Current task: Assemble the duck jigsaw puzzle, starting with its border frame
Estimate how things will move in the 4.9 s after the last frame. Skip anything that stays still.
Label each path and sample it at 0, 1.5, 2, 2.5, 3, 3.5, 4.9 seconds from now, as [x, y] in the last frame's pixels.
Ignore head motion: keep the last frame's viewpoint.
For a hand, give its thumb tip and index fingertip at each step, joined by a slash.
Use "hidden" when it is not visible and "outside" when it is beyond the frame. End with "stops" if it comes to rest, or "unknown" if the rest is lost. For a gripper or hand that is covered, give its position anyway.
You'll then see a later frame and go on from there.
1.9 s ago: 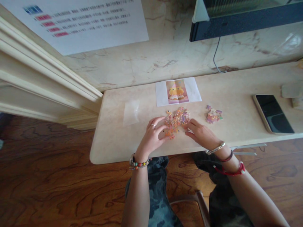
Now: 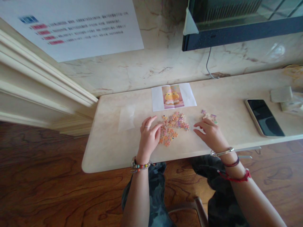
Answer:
purple puzzle piece: hidden [180, 124] [179, 126] [178, 126] [177, 127] [205, 120] hidden
left hand: [158, 129]/[163, 125] [158, 128]/[163, 124] [159, 127]/[162, 123] [160, 127]/[164, 123] [159, 128]/[163, 124] [150, 132]/[163, 128] [148, 131]/[151, 129]
right hand: [196, 129]/[194, 128] [184, 125]/[182, 123] [180, 128]/[179, 127] [178, 129]/[180, 129] [178, 129]/[180, 128] [206, 119]/[209, 120] [179, 124]/[181, 123]

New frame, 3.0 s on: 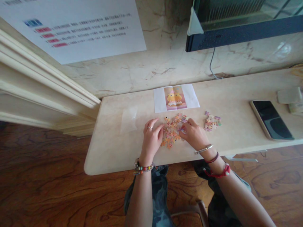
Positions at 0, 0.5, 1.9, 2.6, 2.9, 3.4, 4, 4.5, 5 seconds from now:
purple puzzle piece: [180, 129] [209, 122] hidden hidden hidden hidden hidden hidden hidden
pink-purple puzzle piece: hidden hidden [182, 124] [212, 122] [212, 120] hidden hidden hidden hidden
pink puzzle piece: hidden hidden hidden hidden hidden [186, 129] [190, 130] [213, 123] hidden
left hand: [162, 130]/[166, 126] [152, 134]/[166, 129] [150, 133]/[154, 131] [155, 128]/[159, 124] [161, 128]/[163, 124] [176, 133]/[175, 134] [170, 132]/[170, 130] [159, 133]/[160, 131] [164, 130]/[166, 127]
right hand: [181, 131]/[183, 130] [210, 121]/[213, 122] [183, 126]/[184, 124] [214, 124]/[216, 122] [215, 124]/[213, 120] [192, 132]/[189, 132] [195, 131]/[194, 131] [215, 123]/[218, 125] [190, 137]/[185, 134]

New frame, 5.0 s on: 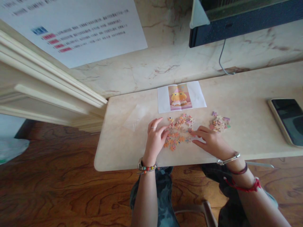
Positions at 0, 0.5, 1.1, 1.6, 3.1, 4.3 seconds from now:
left hand: [167, 131]/[169, 128] [170, 131]/[168, 132] [169, 131]/[169, 132] [168, 131]/[172, 131] [174, 130]/[176, 129] [167, 126]/[168, 123]
right hand: [194, 140]/[190, 136] [194, 136]/[190, 133] [194, 135]/[189, 133] [179, 133]/[177, 131] [187, 132]/[187, 132] [192, 131]/[192, 129]

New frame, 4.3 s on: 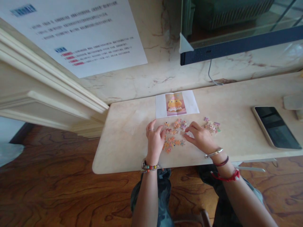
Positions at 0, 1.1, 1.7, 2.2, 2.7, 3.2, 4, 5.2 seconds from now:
pastel puzzle piece: [183, 132] [215, 123] hidden hidden hidden hidden hidden hidden
pink puzzle piece: hidden hidden hidden [175, 126] [197, 120] [215, 125] hidden hidden
left hand: [163, 130]/[164, 127] [170, 129]/[171, 126] [168, 130]/[169, 127] [157, 133]/[159, 130] [178, 130]/[180, 126] [210, 131]/[213, 127] [159, 131]/[160, 129] [158, 131]/[159, 129]
right hand: [186, 135]/[186, 133] [215, 124]/[216, 125] [194, 128]/[191, 128] [175, 126]/[175, 128] [198, 122]/[199, 121] [218, 128]/[219, 126] [179, 132]/[177, 130] [188, 127]/[188, 126]

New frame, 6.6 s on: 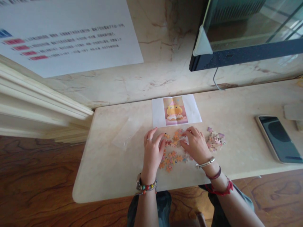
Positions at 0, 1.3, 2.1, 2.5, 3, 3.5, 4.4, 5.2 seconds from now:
pastel puzzle piece: [182, 138] [221, 137] hidden hidden hidden hidden hidden hidden
left hand: [163, 140]/[165, 135] [203, 146]/[207, 142] [149, 146]/[149, 141] [146, 146]/[147, 141] [149, 146]/[150, 141] [152, 145]/[153, 140] [148, 146]/[149, 142] [158, 143]/[161, 139]
right hand: [183, 139]/[182, 137] [224, 140]/[223, 138] [183, 135]/[182, 132] [176, 142]/[173, 139] [180, 145]/[179, 144] [173, 155]/[171, 152] [194, 150]/[191, 147] [198, 148]/[194, 146]

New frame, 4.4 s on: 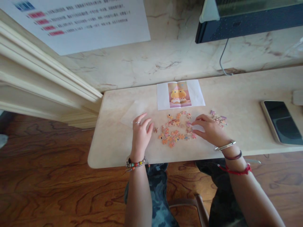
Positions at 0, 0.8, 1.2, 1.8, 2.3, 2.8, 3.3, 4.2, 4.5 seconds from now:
pink puzzle piece: hidden hidden [188, 129] [188, 129] [213, 115] [219, 115] hidden hidden hidden
pink puzzle piece: hidden hidden hidden hidden hidden hidden [202, 123] [223, 118] [217, 114]
left hand: [152, 124]/[153, 120] [161, 121]/[164, 119] [156, 127]/[160, 125] [156, 127]/[160, 125] [169, 126]/[172, 123] [190, 125]/[187, 126] [202, 128]/[201, 126] [200, 132]/[202, 128] [195, 132]/[197, 128]
right hand: [194, 130]/[192, 127] [198, 128]/[195, 126] [190, 131]/[190, 129] [190, 131]/[190, 130] [214, 118]/[214, 117] [222, 115]/[219, 116] [205, 124]/[204, 125] [225, 120]/[226, 123] [219, 115]/[218, 119]

